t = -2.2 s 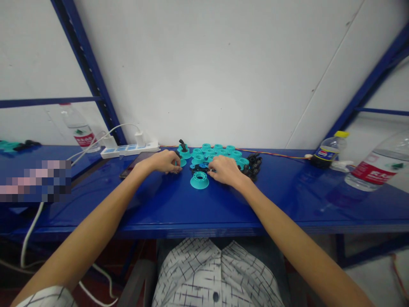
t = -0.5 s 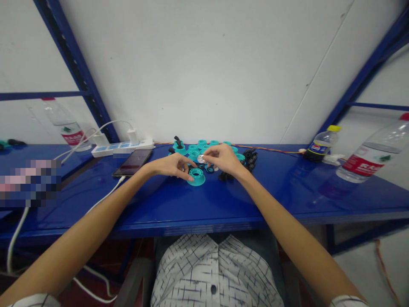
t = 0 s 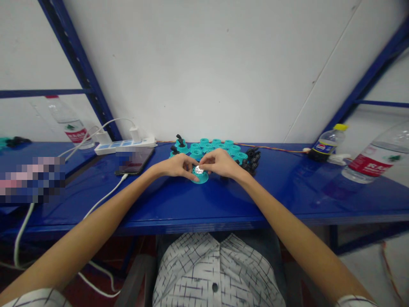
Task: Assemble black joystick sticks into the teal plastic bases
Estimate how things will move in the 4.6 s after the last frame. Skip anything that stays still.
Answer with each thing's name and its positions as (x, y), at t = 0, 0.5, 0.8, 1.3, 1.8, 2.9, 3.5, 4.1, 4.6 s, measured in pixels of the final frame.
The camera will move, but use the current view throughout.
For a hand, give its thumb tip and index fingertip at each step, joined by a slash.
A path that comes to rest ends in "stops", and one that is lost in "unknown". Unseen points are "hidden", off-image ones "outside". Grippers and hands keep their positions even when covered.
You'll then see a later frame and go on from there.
left hand: (199, 182)/(200, 173) (199, 182)/(196, 175) (199, 181)/(199, 174) (197, 162)/(196, 161) (191, 161)/(202, 159) (197, 163)/(201, 163) (198, 162)/(200, 162) (199, 155)/(200, 156) (200, 156)/(202, 158)
right hand: (201, 167)/(199, 168) (202, 167)/(200, 168) (202, 164)/(200, 161) (213, 157)/(209, 157) (215, 161)/(211, 162) (217, 156)/(217, 160) (214, 155)/(217, 161) (208, 155)/(207, 157) (206, 155)/(203, 157)

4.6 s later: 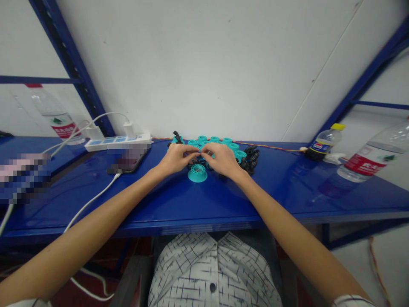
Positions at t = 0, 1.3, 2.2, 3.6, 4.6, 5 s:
small blue ring: (200, 154) (199, 167) stops
left hand: (198, 154)/(200, 156) (188, 152)/(190, 152) (188, 154)/(191, 154) stops
right hand: (204, 153)/(201, 155) (200, 163)/(198, 164) (200, 165)/(195, 166) (199, 177)/(198, 170) stops

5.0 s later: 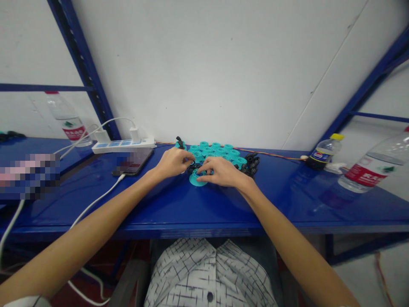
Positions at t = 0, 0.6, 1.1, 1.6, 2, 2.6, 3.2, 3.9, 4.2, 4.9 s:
left hand: (189, 161)/(194, 162) (189, 162)/(193, 162) (189, 161)/(193, 161) (189, 161)/(193, 161) (189, 161)/(193, 161) (188, 161)/(193, 162) (188, 161)/(193, 161) (189, 161)/(193, 162) (189, 161)/(193, 161) (199, 161)/(199, 160)
right hand: (198, 179)/(197, 177) (198, 179)/(196, 175) (198, 180)/(199, 174) (197, 181)/(198, 174) (197, 182)/(198, 174) (195, 184)/(199, 176) (195, 183)/(200, 175) (194, 185)/(199, 176) (193, 185)/(201, 179) (204, 159)/(202, 161)

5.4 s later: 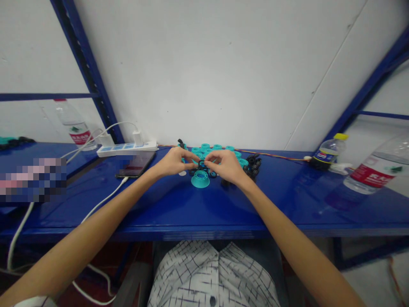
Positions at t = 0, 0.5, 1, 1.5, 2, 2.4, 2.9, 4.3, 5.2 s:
small black ring: (202, 165) (202, 173) (201, 174) (201, 175) (202, 173) (202, 173) (203, 175) (203, 175) hidden
left hand: (200, 168)/(200, 162) (201, 184)/(201, 173) (201, 184)/(202, 174) (202, 184)/(201, 172) (202, 183)/(201, 177) (202, 183)/(201, 177) (202, 183)/(203, 174) (204, 184)/(207, 160) (204, 184)/(205, 170)
right hand: (206, 163)/(204, 165) (206, 170)/(202, 171) (205, 170)/(202, 173) (205, 172)/(203, 173) (208, 171)/(203, 171) (206, 172)/(204, 172) (208, 164)/(208, 168) (216, 171)/(219, 171) (204, 173)/(200, 173)

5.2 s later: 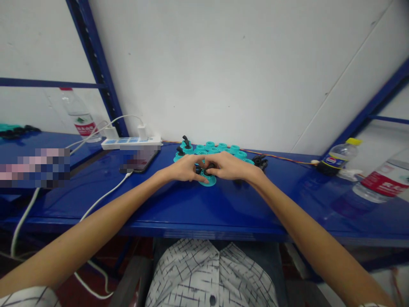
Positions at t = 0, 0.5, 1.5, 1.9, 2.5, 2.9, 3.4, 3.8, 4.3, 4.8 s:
left hand: (209, 182)/(210, 168) (210, 183)/(206, 173) (210, 183)/(209, 175) (210, 183)/(211, 174) (211, 184)/(209, 176) stops

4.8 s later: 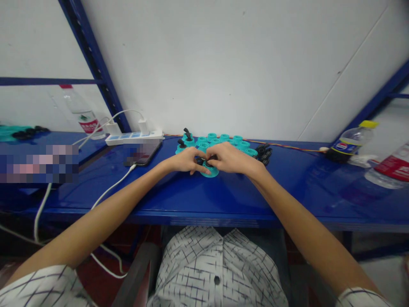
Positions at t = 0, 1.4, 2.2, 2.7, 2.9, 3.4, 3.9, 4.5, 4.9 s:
right hand: (210, 162)/(208, 165) (209, 166)/(205, 164) (209, 163)/(210, 163) (202, 163)/(210, 165) (200, 160)/(211, 163) (204, 156)/(209, 162) (201, 157)/(210, 162) (208, 159)/(208, 162) (214, 162)/(211, 163)

